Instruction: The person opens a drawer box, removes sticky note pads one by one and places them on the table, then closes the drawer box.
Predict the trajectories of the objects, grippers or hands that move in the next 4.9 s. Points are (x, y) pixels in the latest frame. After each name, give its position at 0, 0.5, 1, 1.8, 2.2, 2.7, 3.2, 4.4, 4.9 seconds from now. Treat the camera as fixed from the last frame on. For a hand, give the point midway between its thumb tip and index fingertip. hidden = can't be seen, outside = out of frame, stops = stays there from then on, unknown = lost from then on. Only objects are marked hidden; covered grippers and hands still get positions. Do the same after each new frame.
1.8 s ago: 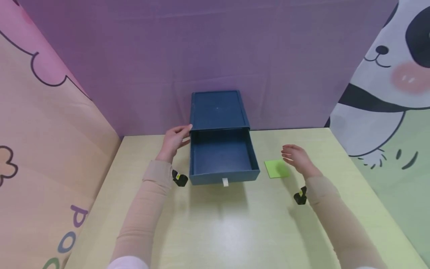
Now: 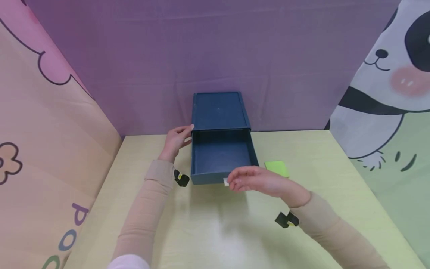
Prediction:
right hand: (231, 184) (226, 200) (225, 196) (225, 188) (225, 187) (224, 186) (224, 183) (221, 174) (221, 172)

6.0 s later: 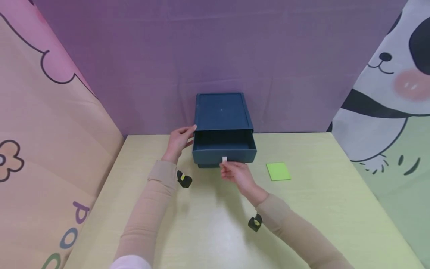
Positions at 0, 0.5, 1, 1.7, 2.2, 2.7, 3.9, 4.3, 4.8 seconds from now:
dark blue drawer with white pull tab: (224, 149) (224, 147) (224, 145) (224, 143) (223, 141) (224, 140) stops
right hand: (222, 164) (223, 160) (223, 156) (222, 152) (222, 150) (222, 148) (222, 144) stops

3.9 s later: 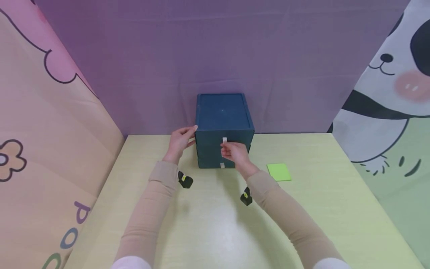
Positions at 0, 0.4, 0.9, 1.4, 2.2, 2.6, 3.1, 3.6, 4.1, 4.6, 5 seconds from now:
dark blue drawer with white pull tab: (217, 152) (217, 152) (217, 152) (217, 152) (217, 152) (217, 152) (217, 152) (217, 152) (226, 153) stops
right hand: (223, 144) (223, 143) (223, 144) (222, 150) (227, 161) (227, 159) (227, 155) (225, 153) stops

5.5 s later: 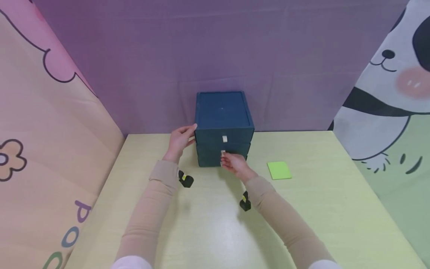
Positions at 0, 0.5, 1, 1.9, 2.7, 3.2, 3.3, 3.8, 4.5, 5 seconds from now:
dark blue drawer with white pull tab: (222, 150) (223, 152) (223, 153) (224, 153) (224, 155) (224, 155) (224, 156) (224, 158) (224, 160) (225, 162)
right hand: (223, 155) (223, 156) (223, 158) (223, 160) (224, 163) (224, 166) (224, 167) (225, 170) (226, 174) (227, 178)

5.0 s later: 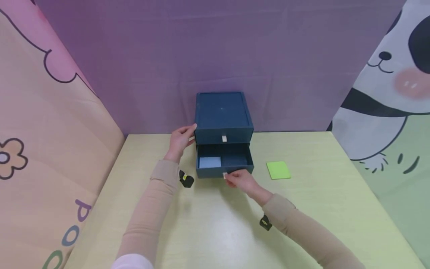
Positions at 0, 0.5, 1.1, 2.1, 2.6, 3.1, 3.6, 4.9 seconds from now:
right hand: (226, 178) (227, 183) (227, 183) (227, 189) (227, 193) (227, 195) (227, 196) (226, 186)

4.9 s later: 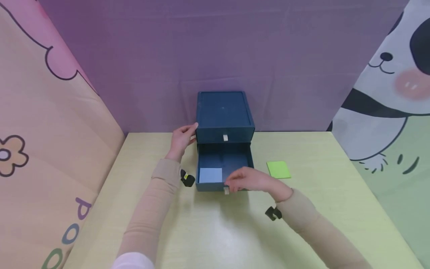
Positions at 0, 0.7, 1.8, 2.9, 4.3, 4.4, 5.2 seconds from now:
right hand: (227, 185) (210, 151) (205, 160) (215, 172) (215, 172) (216, 173) (218, 169)

